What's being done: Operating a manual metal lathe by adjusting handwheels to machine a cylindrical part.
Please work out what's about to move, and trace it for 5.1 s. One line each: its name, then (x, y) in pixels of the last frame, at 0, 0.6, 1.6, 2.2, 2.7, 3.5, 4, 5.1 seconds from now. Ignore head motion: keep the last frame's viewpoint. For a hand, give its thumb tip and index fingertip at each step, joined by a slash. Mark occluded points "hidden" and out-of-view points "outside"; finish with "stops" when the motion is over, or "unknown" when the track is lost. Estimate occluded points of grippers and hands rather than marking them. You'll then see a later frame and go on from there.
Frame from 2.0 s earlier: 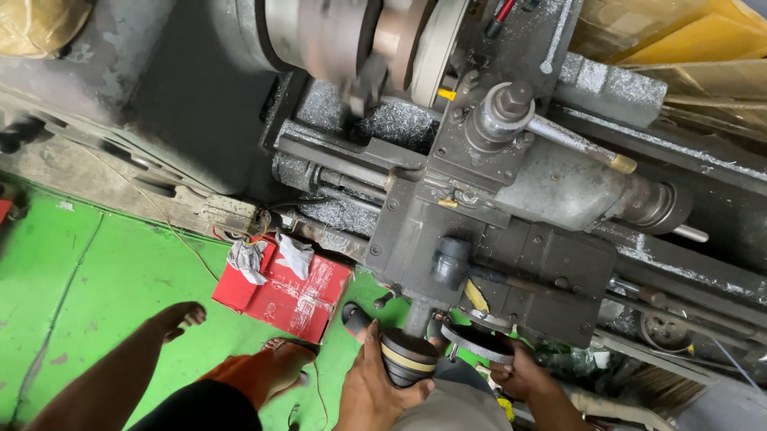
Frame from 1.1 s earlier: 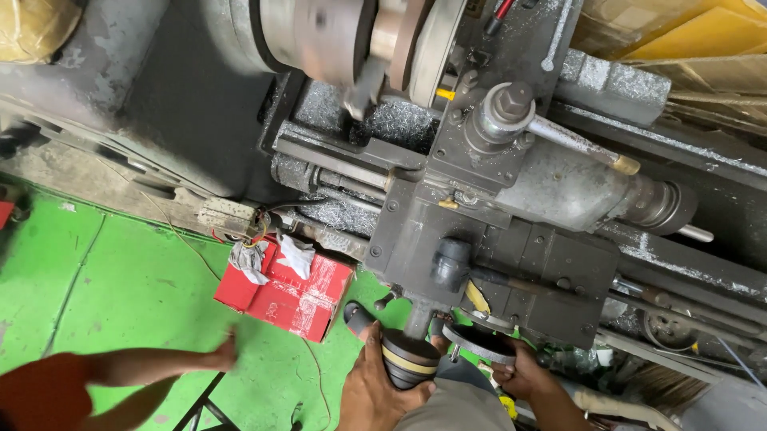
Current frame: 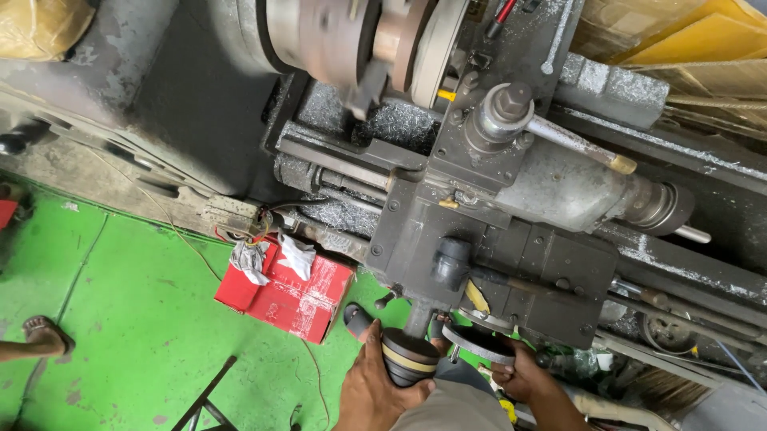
silver-rimmed handwheel: (479, 342) (478, 341) (475, 338) (485, 350) (488, 352) (486, 348) (495, 351) (484, 349)
left hand: (428, 382)/(374, 321) (434, 384)/(375, 320) (436, 398)/(377, 326) (505, 374)/(448, 332) (513, 370)/(462, 333) (512, 365)/(460, 333) (514, 363)/(461, 331) (521, 368)/(465, 330)

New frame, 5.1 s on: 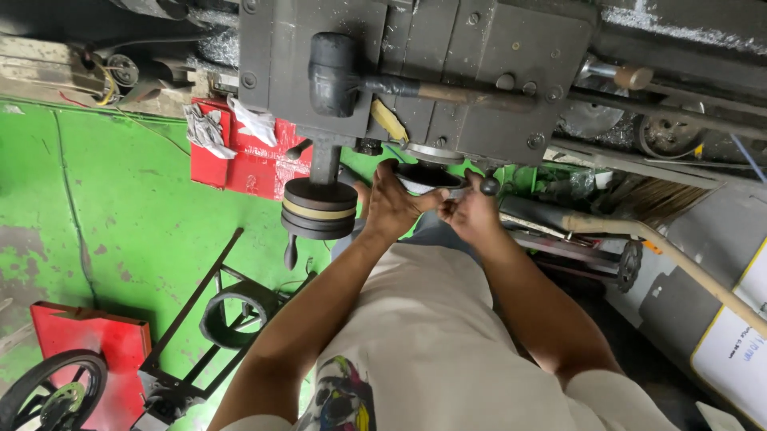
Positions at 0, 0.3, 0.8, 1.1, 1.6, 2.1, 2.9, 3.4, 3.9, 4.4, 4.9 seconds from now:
dark handwheel with brass band: (319, 208) (319, 208) (319, 208) (328, 204) (330, 200) (327, 204) (333, 204) stops
left hand: (451, 193)/(396, 162) (446, 194)/(396, 164) (398, 279)/(349, 225) (337, 236)/(264, 171) (330, 231)/(262, 179) (328, 234)/(248, 172) (332, 230)/(262, 166) (330, 229)/(265, 167) (324, 230)/(269, 166) (337, 231)/(267, 167) (331, 229)/(269, 166)
right hand: (470, 168)/(449, 182) (459, 170)/(450, 185) (452, 163)/(455, 178) (456, 167)/(454, 177) (461, 173)/(459, 176) (467, 177)/(459, 169) (458, 172)/(459, 180) stops

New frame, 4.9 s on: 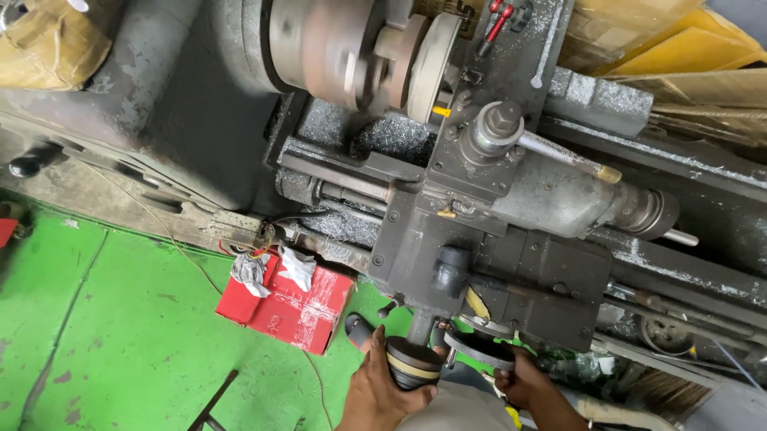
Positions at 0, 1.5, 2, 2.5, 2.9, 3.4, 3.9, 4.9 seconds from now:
left hand: (432, 389)/(379, 326) (433, 390)/(379, 327) (386, 374)/(406, 336) (443, 406)/(385, 339) outside/(482, 383) (514, 379)/(463, 342) (513, 378)/(462, 342) (525, 414)/(469, 346)

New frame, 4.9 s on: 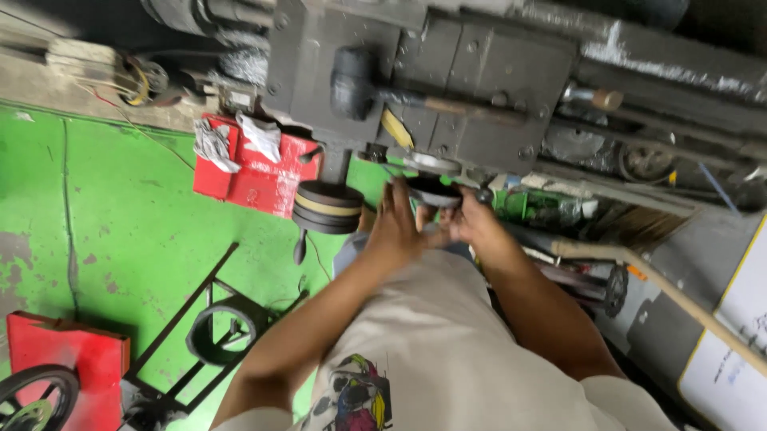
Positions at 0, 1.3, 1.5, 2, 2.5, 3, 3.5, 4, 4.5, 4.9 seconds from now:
left hand: (452, 237)/(399, 177) (328, 225)/(287, 173) (345, 223)/(274, 171) (362, 232)/(283, 172) (359, 226)/(285, 171) (357, 226)/(284, 170) (353, 227)/(286, 166) stops
right hand: (453, 189)/(447, 201) (460, 185)/(457, 190) (461, 186)/(459, 189) (457, 187)/(460, 189) (462, 188)/(458, 191) (460, 186)/(459, 196) (457, 186)/(458, 192) stops

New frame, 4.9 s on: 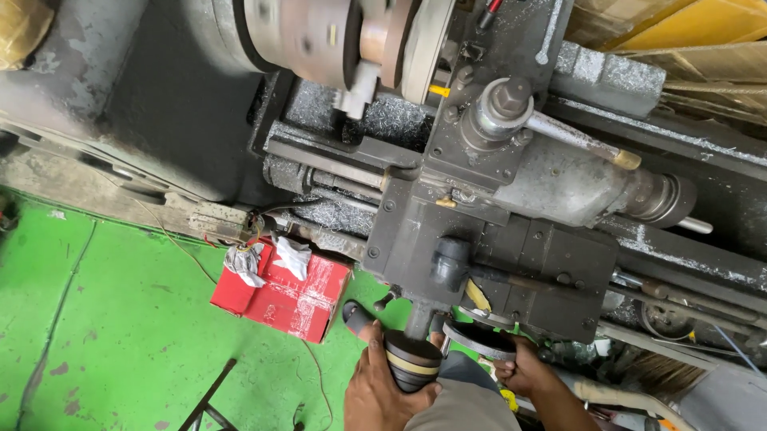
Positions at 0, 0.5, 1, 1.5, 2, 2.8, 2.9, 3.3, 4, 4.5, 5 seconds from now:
left hand: (436, 388)/(375, 323) (437, 389)/(374, 323) (437, 389)/(375, 323) (439, 389)/(374, 323) (392, 374)/(385, 325) (381, 368)/(422, 345) (416, 381)/(385, 323) outside/(514, 399) (522, 369)/(463, 335) (511, 368)/(463, 334) (513, 364)/(459, 330)

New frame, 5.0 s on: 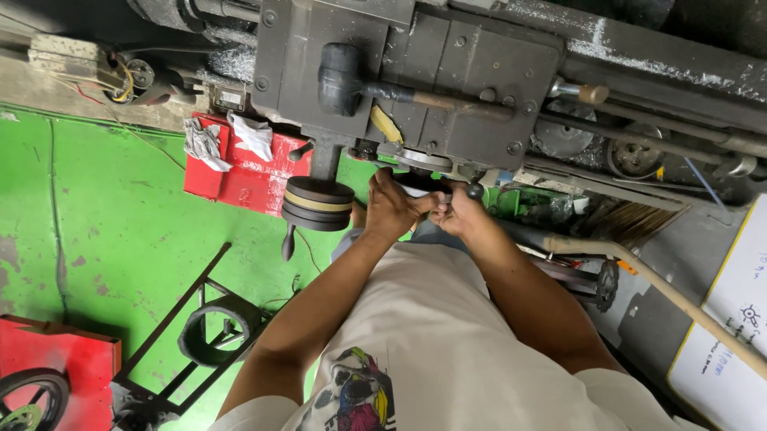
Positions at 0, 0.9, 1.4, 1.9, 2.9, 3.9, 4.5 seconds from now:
left hand: (440, 199)/(390, 173) (277, 197)/(278, 182) (344, 218)/(276, 171) (348, 221)/(274, 168) (345, 222)/(274, 167) (339, 219)/(277, 162) (338, 220)/(277, 163)

